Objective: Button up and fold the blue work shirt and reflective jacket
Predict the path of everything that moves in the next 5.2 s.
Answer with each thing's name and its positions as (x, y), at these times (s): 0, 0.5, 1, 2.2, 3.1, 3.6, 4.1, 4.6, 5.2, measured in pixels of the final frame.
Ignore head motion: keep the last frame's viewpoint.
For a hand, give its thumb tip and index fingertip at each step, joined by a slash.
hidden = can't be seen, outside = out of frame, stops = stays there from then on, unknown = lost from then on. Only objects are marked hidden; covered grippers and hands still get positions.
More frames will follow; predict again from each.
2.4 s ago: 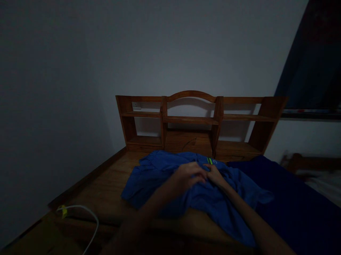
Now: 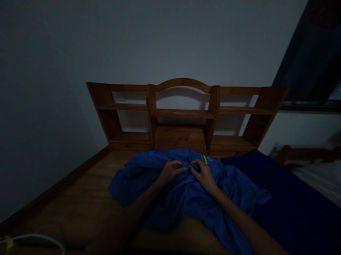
left hand: (186, 169)/(184, 167) (186, 169)/(185, 169) (187, 171)/(186, 170) (187, 170)/(184, 163) (183, 164)/(183, 163) (186, 168)/(185, 162) (188, 172)/(187, 167) (188, 171)/(182, 171) (189, 172)/(184, 175)

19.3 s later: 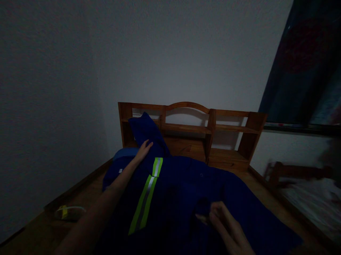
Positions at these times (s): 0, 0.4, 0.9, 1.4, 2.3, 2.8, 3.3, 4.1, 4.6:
dark blue reflective jacket: (186, 198) (183, 196) (187, 197) (195, 194) (192, 196) (190, 195) (190, 194) (191, 196) (195, 195)
left hand: (152, 142)/(150, 139) (155, 178)/(162, 168) (163, 169)/(167, 169) (169, 172)/(176, 166) (174, 172)/(177, 171) (177, 174)/(177, 175) (178, 172)/(180, 171) (173, 166)/(177, 164) (193, 173)/(194, 173)
right hand: (209, 222)/(206, 203) (176, 207)/(175, 198) unknown

